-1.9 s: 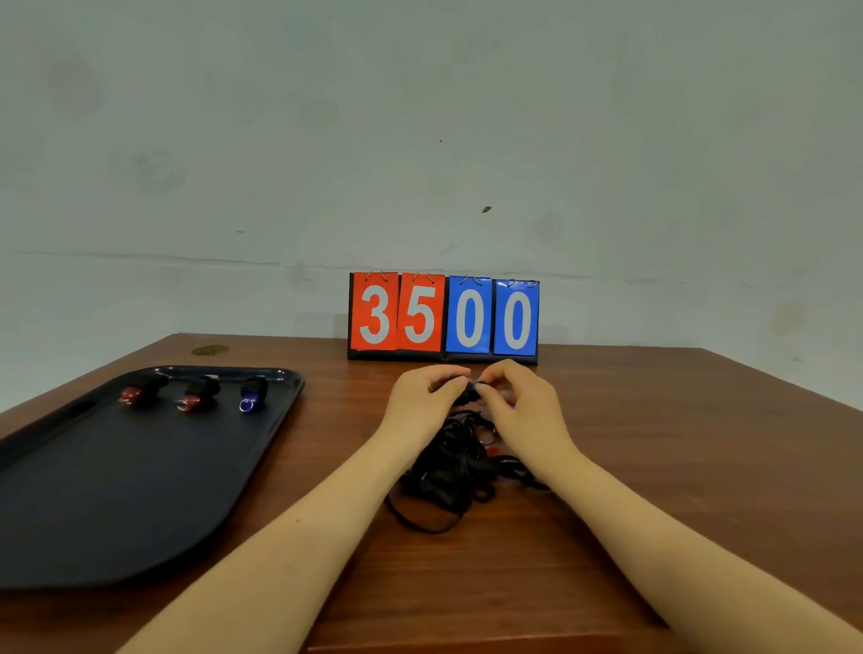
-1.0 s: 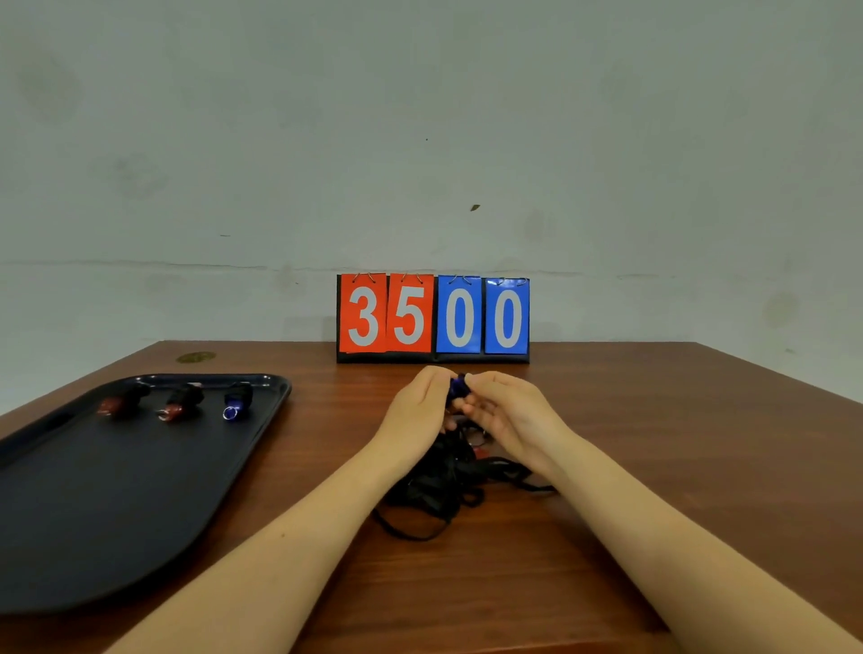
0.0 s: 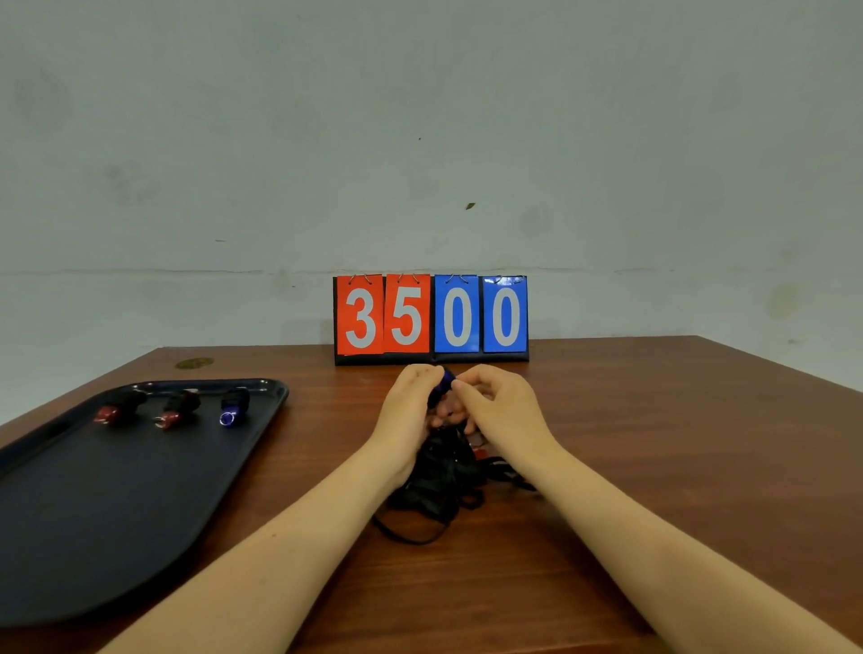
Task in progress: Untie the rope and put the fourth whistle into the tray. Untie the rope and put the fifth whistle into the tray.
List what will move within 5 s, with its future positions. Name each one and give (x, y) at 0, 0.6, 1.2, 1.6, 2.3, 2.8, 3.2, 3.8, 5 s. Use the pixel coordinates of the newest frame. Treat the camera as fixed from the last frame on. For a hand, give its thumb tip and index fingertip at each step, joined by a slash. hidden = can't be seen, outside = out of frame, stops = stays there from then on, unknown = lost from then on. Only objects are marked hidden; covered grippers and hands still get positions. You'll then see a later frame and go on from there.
blue whistle with black lanyard: (441, 386) (438, 391) (433, 390) (443, 381) (460, 383) (417, 393) (217, 430) (71, 445) (60, 449)
left hand: (442, 368)/(452, 377) (439, 372)/(454, 384) (430, 371)/(453, 379) (434, 376)/(461, 374) (440, 364)/(456, 368) (351, 336)/(367, 330) outside/(8, 428) outside (109, 430)/(137, 432)
right hand: (454, 380)/(447, 387) (454, 380)/(446, 380) (444, 387)/(434, 379) (450, 375)/(454, 346) (452, 378)/(454, 359) (403, 381)/(408, 368) (195, 433)/(215, 411) (48, 444)/(72, 422) (250, 411)/(234, 403)

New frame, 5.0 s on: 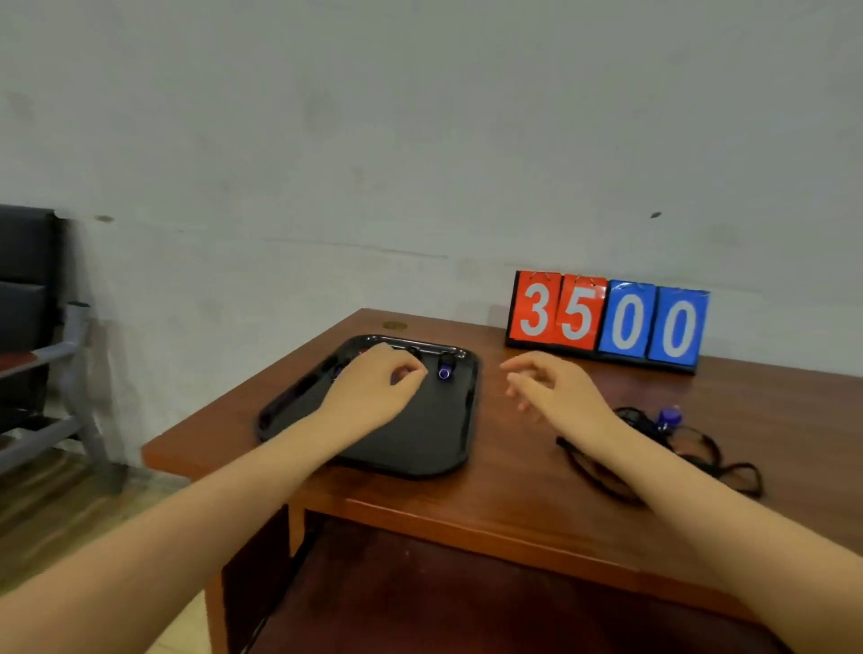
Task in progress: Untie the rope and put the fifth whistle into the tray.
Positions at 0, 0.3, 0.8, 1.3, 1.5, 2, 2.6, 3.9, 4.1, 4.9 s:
blue whistle with black lanyard: (669, 419) (669, 419) (669, 419) (674, 375) (652, 393) (599, 359) (561, 337) (637, 333) (625, 337) (616, 394)
left hand: (425, 368)/(433, 373) (597, 414)/(613, 415) (703, 396)/(686, 392) (689, 373)/(676, 367) (669, 389)/(663, 389) (611, 340)/(616, 346) (579, 327)/(575, 335) (632, 324)/(646, 330) (623, 329)/(628, 330) (630, 388)/(637, 380)
right hand: (515, 374)/(502, 366) (694, 395)/(673, 386) (718, 455)/(716, 447) (727, 452)/(717, 456) (727, 452)/(720, 457) (639, 406)/(643, 421) (806, 345)/(804, 350) (642, 385)/(632, 359) (648, 379)/(649, 409) (699, 372)/(679, 377)

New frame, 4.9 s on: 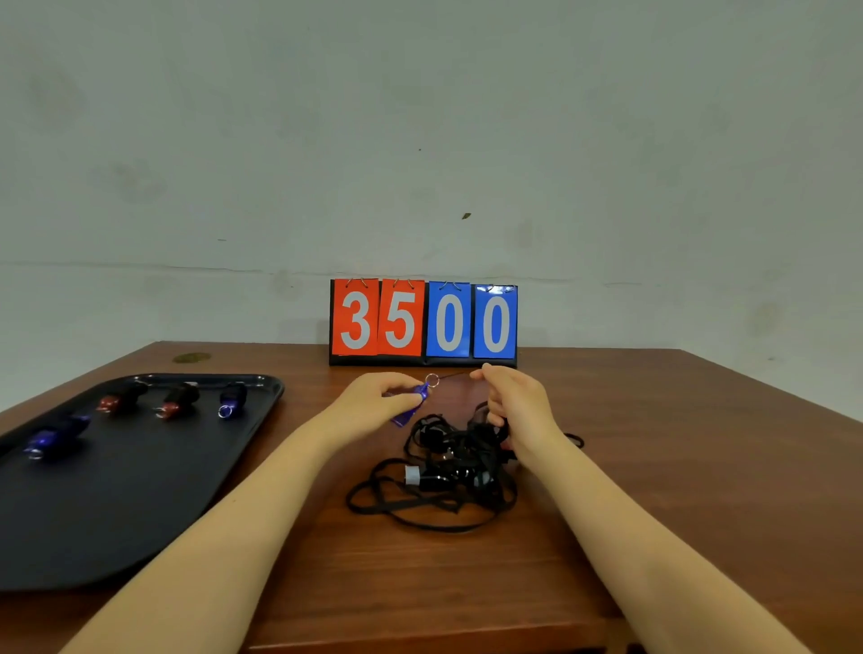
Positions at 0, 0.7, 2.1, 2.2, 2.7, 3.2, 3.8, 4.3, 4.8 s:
blue whistle with black lanyard: (410, 403) (421, 374) (427, 380) (425, 381) (450, 389) (453, 373) (434, 385) (440, 389) (461, 381)
left hand: (422, 394)/(431, 385) (418, 361)/(426, 357) (426, 375)/(428, 360) (426, 378)/(428, 362) (446, 384)/(457, 362) (442, 367)/(449, 352) (431, 378)/(430, 364) (436, 384)/(439, 366) (450, 376)/(459, 361)
right hand: (485, 366)/(469, 375) (424, 408)/(414, 407) (426, 400)/(417, 408) (429, 397)/(420, 408) (477, 359)/(465, 376) (447, 386)/(445, 406) (433, 406)/(431, 424) (459, 373)/(444, 392) (472, 366)/(463, 386)

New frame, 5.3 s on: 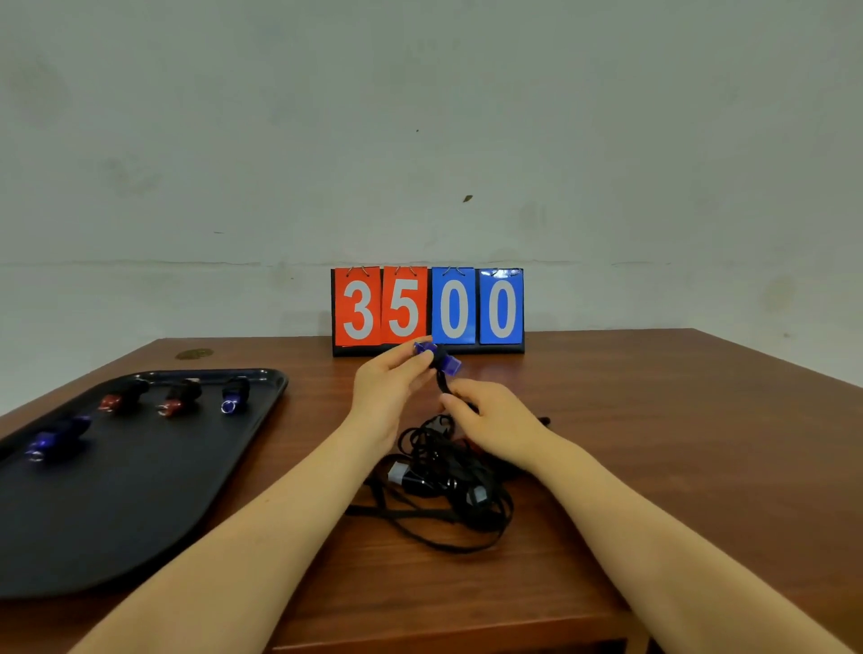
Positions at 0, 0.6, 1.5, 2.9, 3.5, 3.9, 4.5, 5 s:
blue whistle with black lanyard: (438, 357) (458, 374) (421, 336) (443, 350) (445, 352) (447, 365) (430, 383) (403, 364)
left hand: (428, 355)/(429, 337) (448, 367)/(455, 352) (407, 338)/(406, 322) (430, 351)/(432, 340) (428, 345)/(441, 334) (440, 353)/(449, 352) (439, 357)/(452, 375) (411, 349)/(422, 353)
right hand: (440, 393)/(446, 413) (482, 350)/(474, 370) (442, 379)/(443, 408) (462, 366)/(454, 374) (456, 368)/(452, 379) (458, 372)/(459, 389) (449, 380)/(440, 380) (434, 376)/(427, 376)

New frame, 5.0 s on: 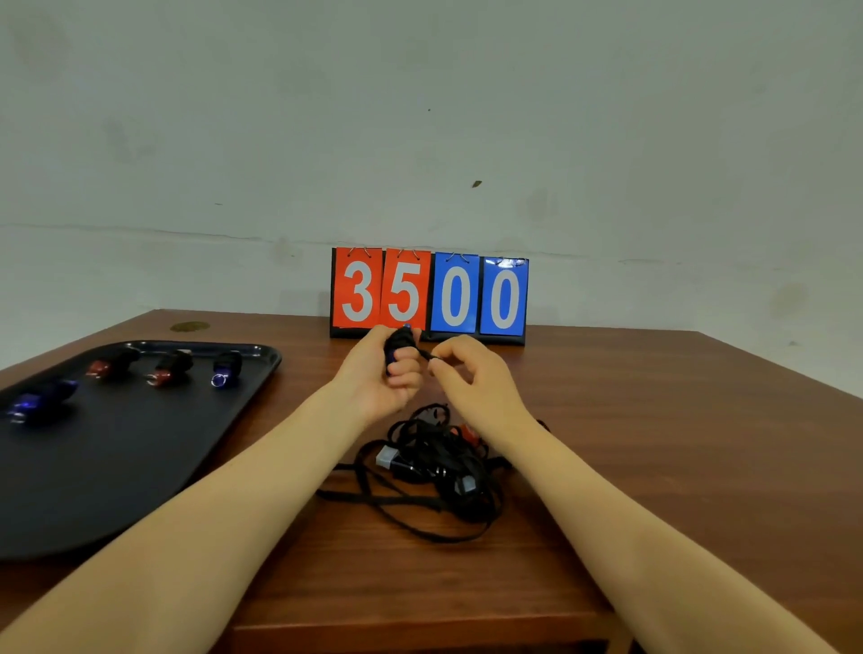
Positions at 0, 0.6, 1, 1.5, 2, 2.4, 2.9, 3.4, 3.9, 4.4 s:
blue whistle with black lanyard: (399, 347) (433, 350) (440, 350) (447, 357) (444, 354) (435, 355) (430, 361) (432, 349) (410, 336) (408, 338)
left hand: (409, 333)/(420, 337) (433, 334)/(457, 342) (437, 332)/(452, 342) (440, 339)/(445, 347) (443, 329)/(452, 348) (434, 330)/(445, 351) (442, 331)/(438, 382) (446, 326)/(459, 346) (414, 317)/(431, 331) (413, 314)/(424, 334)
right hand: (430, 361)/(423, 361) (455, 346)/(454, 347) (462, 341)/(460, 336) (459, 340)/(449, 344) (453, 332)/(446, 351) (441, 354)/(438, 349) (459, 345)/(455, 341) (451, 356)/(446, 352) (444, 365)/(438, 368) (458, 336)/(444, 328)

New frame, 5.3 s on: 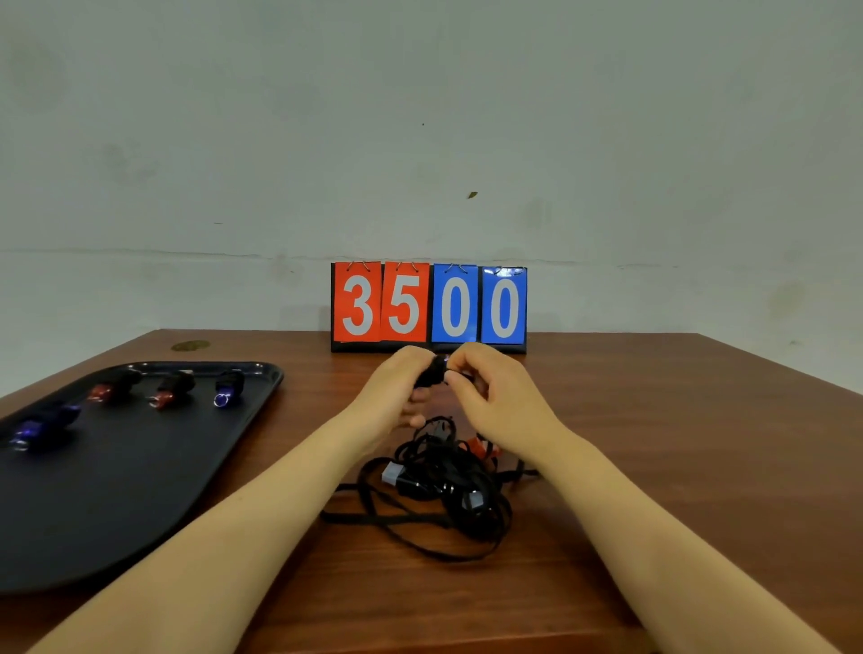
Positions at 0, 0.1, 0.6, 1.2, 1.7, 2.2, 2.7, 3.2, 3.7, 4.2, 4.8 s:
blue whistle with black lanyard: (431, 371) (443, 380) (434, 367) (427, 359) (420, 355) (424, 351) (434, 350) (436, 353) (432, 358) (428, 376) (443, 364)
left hand: (437, 356)/(444, 369) (444, 359)/(454, 371) (439, 342)/(450, 358) (428, 342)/(440, 355) (420, 338)/(434, 353) (426, 329)/(441, 341) (435, 333)/(458, 342) (431, 329)/(451, 339) (429, 338)/(447, 347) (403, 333)/(429, 370) (445, 335)/(456, 348)
right hand: (444, 372)/(446, 378) (449, 366)/(449, 372) (457, 353)/(449, 366) (452, 354)/(444, 353) (440, 363)/(435, 372) (450, 348)/(447, 348) (454, 347)/(456, 350) (459, 348)/(456, 349) (454, 348)/(455, 345) (441, 362)/(431, 358) (453, 345)/(440, 346)

